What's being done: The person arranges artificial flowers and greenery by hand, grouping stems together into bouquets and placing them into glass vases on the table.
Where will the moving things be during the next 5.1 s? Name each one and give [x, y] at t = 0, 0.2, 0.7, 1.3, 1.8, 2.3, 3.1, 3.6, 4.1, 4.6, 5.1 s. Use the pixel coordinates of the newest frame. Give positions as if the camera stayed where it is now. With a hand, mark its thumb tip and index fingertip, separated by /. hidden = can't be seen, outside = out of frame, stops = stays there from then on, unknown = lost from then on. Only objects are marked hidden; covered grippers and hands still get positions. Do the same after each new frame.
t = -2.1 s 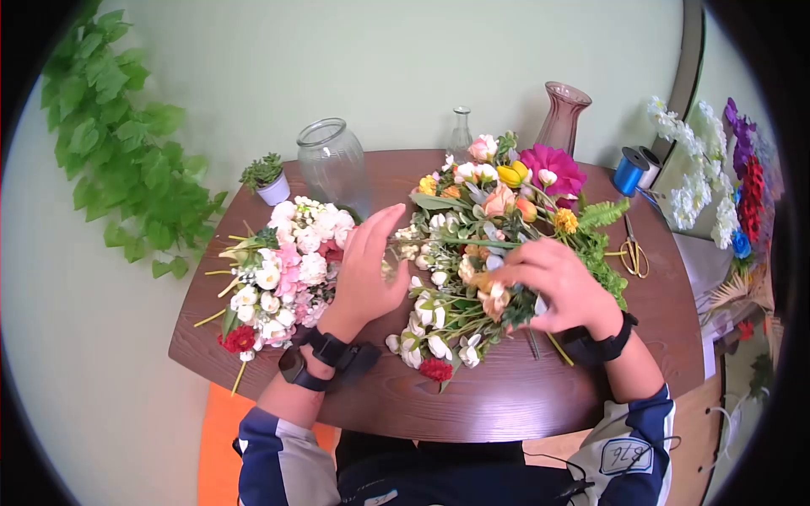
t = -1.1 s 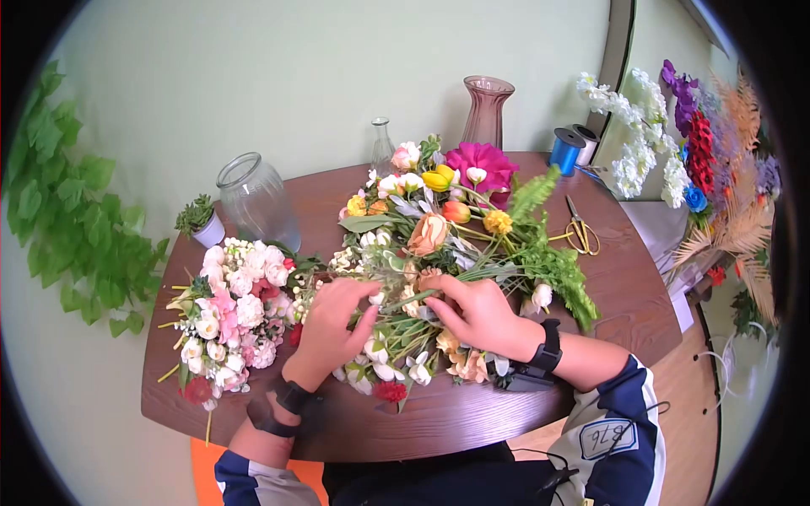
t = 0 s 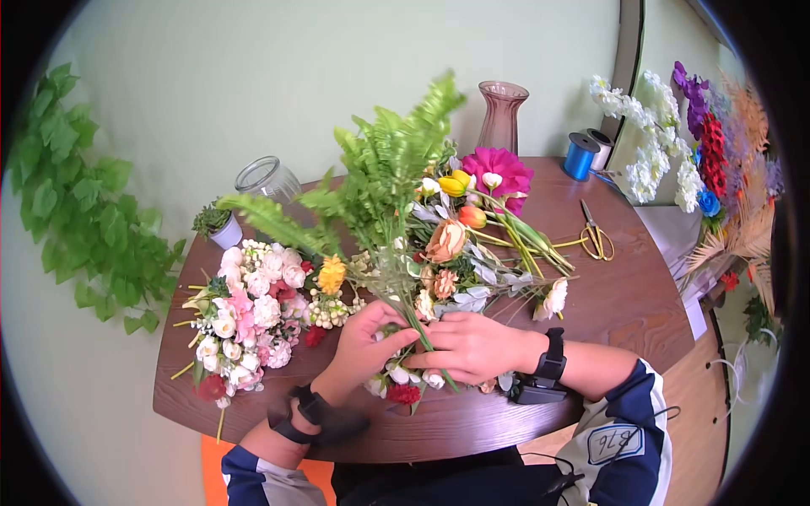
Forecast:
green fern bunch with yellow flower: [373, 202] [272, 225] [245, 200] [292, 178] [312, 176] [295, 179] [293, 182] [311, 178] [272, 183] [241, 198] [259, 178]
peach rose bouquet: [449, 278] [449, 278] [449, 278] [447, 296] [535, 217] [655, 232] [548, 209] [496, 220] [526, 172] [298, 214] [382, 139]
left hand: [414, 334]/[413, 317] [382, 316]/[374, 302] [305, 292]/[322, 286] [313, 277]/[333, 292] [334, 276]/[346, 291] [329, 282]/[336, 294] [330, 285]/[338, 299] [349, 290]/[357, 295] [332, 283]/[357, 296] [336, 304]/[369, 279] [316, 282]/[352, 274]
right hand: [441, 367]/[411, 361] [443, 356]/[409, 349] [463, 295]/[450, 265] [476, 268]/[500, 263] [585, 190]/[560, 198] [624, 195]/[603, 193] [531, 223]/[511, 237] [527, 252]/[494, 256] [544, 242]/[514, 261] [353, 319]/[352, 318] [422, 249]/[410, 252]

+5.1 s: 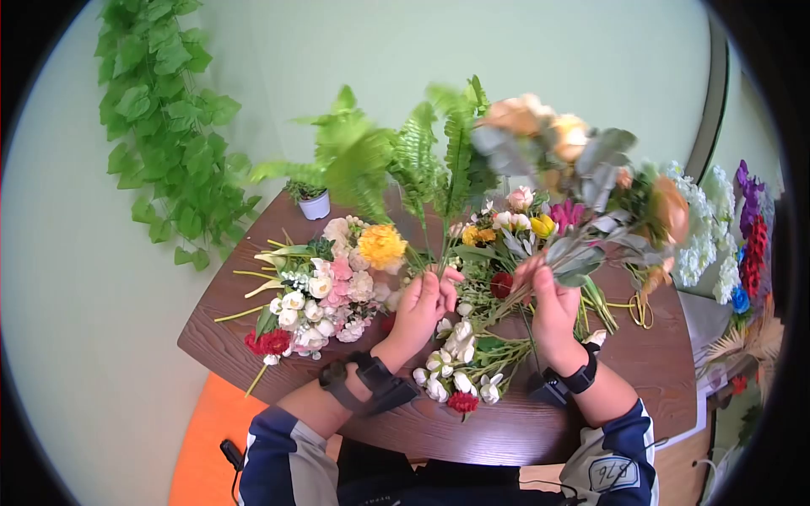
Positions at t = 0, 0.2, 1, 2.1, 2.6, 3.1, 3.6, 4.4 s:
green fern bunch with yellow flower: [405, 164] [407, 165] [412, 187] [403, 190] [393, 185] [403, 186] [402, 181] [415, 150]
peach rose bouquet: [582, 183] [602, 199] [546, 261] [539, 234] [515, 210] [532, 222] [534, 212] [492, 234]
left hand: [428, 272]/[457, 275] [429, 272]/[453, 271] [464, 299]/[483, 298] [465, 302]/[473, 329] [464, 292]/[465, 316] [459, 286]/[467, 319] [443, 278]/[466, 307] [468, 303]/[479, 323]
right hand: [541, 268]/[527, 268] [547, 266]/[527, 271] [464, 327]/[465, 302] [476, 308]/[486, 327] [479, 300]/[484, 313] [476, 300]/[475, 310] [495, 290]/[482, 294] [482, 322]/[475, 329]

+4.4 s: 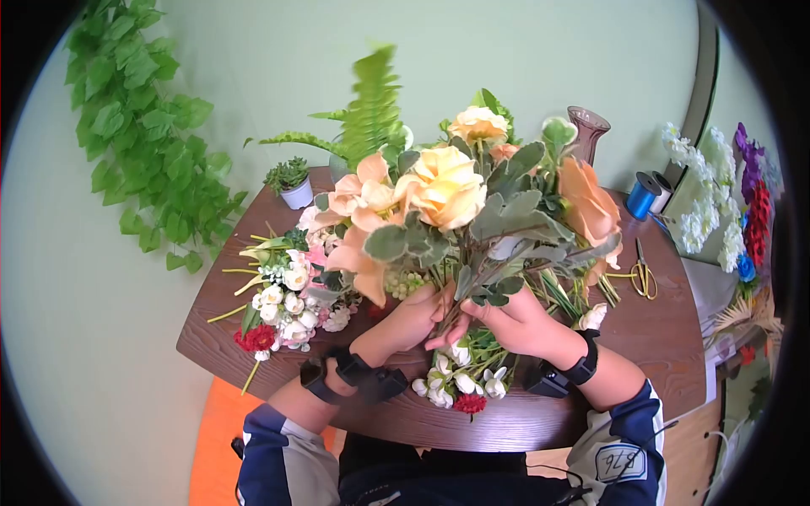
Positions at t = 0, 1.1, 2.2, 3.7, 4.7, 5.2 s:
green fern bunch with yellow flower: [380, 126] [374, 128] [357, 133] [248, 180] [261, 161] [256, 149]
peach rose bouquet: [468, 209] [457, 228] [458, 229] [434, 206] [413, 232] [404, 232]
left hand: [451, 284]/[465, 304] [426, 284]/[432, 279] [427, 280]/[444, 280] [388, 252]/[422, 253] [417, 276]/[424, 272] [439, 334]/[444, 289]
right hand: [464, 305]/[457, 313] [454, 320]/[441, 316] [440, 330]/[437, 345] [443, 312]/[436, 330] [440, 318]/[427, 328] [441, 318]/[435, 329]

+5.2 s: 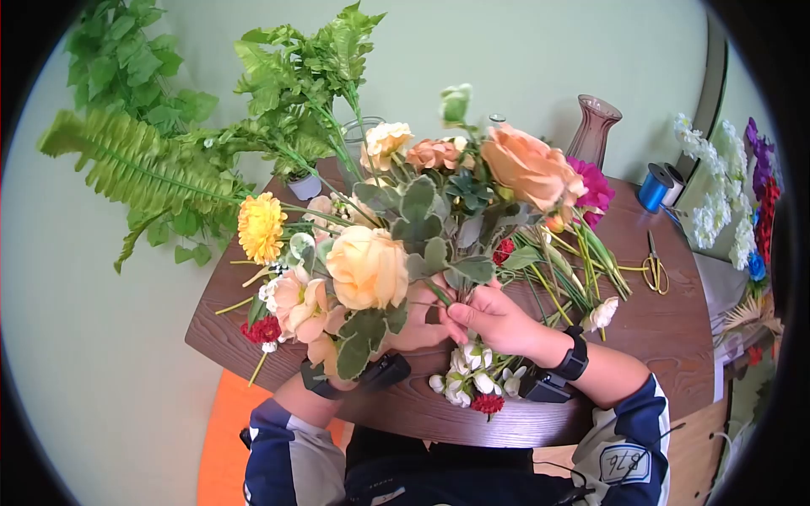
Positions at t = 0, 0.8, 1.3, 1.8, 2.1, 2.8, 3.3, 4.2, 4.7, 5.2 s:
green fern bunch with yellow flower: [259, 139] [258, 143] [273, 130] [234, 135] [219, 130] [317, 75] [316, 78] [299, 86] [282, 97] [407, 67]
peach rose bouquet: [411, 221] [359, 211] [372, 219] [332, 202] [331, 204] [369, 186] [375, 182] [357, 180] [366, 191] [425, 192]
yellow tulip: hidden [546, 185] [546, 185] [546, 185] [546, 185] [546, 185] [546, 185] [748, 174] [606, 210] [631, 230]
left hand: [447, 326]/[453, 280] [446, 265]/[452, 299] [451, 280]/[448, 291] [417, 248]/[397, 271] [412, 241]/[392, 257] [430, 262]/[410, 263] [433, 250]/[419, 262] [415, 228]/[408, 260] [421, 234]/[449, 259] [452, 264]/[461, 299]
right hand: [448, 310]/[442, 321] [439, 313]/[424, 312] [437, 327]/[427, 341] [447, 314]/[439, 302] [453, 313]/[450, 309] [542, 221]/[544, 218] [577, 226]/[586, 216] [687, 161]/[669, 159] [526, 234]/[509, 239] [542, 261]/[531, 262]

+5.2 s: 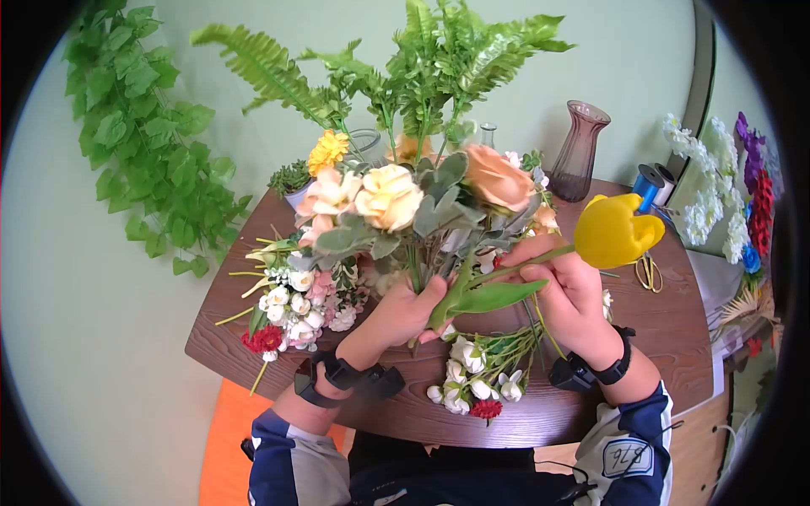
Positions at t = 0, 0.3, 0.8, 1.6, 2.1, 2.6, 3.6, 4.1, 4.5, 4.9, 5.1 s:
green fern bunch with yellow flower: [399, 82] [409, 86] [373, 93] [547, 123] [463, 105] [529, 117] [533, 125] [551, 130] [551, 141] [578, 153] [566, 147]
peach rose bouquet: [418, 202] [430, 207] [404, 192] [479, 241] [451, 208] [480, 230] [482, 231] [491, 243] [480, 225] [468, 241] [501, 229]
yellow tulip: [616, 231] [609, 196] [647, 270] [639, 224] [669, 285] [742, 278] [726, 379] [728, 333] [730, 208] [548, 236] [427, 145]
left hand: [446, 271]/[455, 304] [424, 283]/[468, 300] [395, 252]/[450, 290] [449, 310]/[483, 340] [434, 263]/[448, 304] [433, 315]/[478, 315] [448, 331]/[465, 320] [475, 329]/[481, 308] [477, 358]/[491, 314] [493, 346]/[506, 314] [489, 329]/[500, 295]
right hand: [531, 265]/[520, 265] [533, 254]/[519, 257] [536, 291]/[526, 296] [548, 275]/[541, 287] [556, 318]/[547, 304] [626, 299]/[613, 283] [602, 322]/[597, 302] [572, 318]/[562, 301] [594, 285]/[567, 303] [502, 313]/[488, 297] [490, 322]/[474, 261]

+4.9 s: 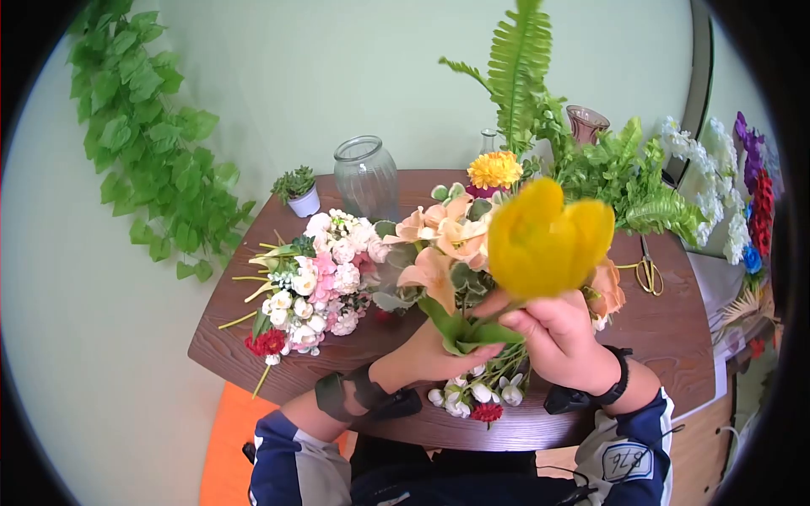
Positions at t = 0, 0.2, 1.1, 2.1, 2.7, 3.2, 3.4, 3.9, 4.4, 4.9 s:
green fern bunch with yellow flower: [576, 158] [564, 153] [368, 72] [337, 87] [321, 85] [364, 68] [371, 66] [300, 93] [371, 87] [418, 75]
peach rose bouquet: [468, 247] [501, 234] [376, 185] [360, 182] [345, 180] [377, 194] [378, 193] [365, 197] [400, 192] [387, 213]
yellow tulip: [547, 240] [428, 152] [308, 91] [288, 98] [281, 102] [313, 101] [318, 105] [338, 93] [456, 81] [524, 96]
white berry sprig: [411, 289] [411, 289] [411, 289] [411, 289] [424, 289] [468, 145] [503, 117] [561, 97] [408, 356] [508, 272]
left hand: [493, 350]/[506, 318] [489, 333]/[499, 299] [398, 256]/[405, 280] [395, 243]/[403, 270] [382, 236]/[390, 278] [402, 254]/[410, 289] [406, 259]/[414, 291] [416, 255]/[418, 284] [450, 266]/[446, 263] [469, 296]/[468, 277]
right hand: [501, 316]/[486, 300] [488, 325]/[472, 266] [528, 270]/[531, 259] [520, 285]/[527, 287] [488, 290]/[488, 280] [543, 206]/[542, 212] [578, 184]/[571, 191] [598, 197]/[583, 198] [492, 319]/[484, 316] [506, 303]/[502, 298]

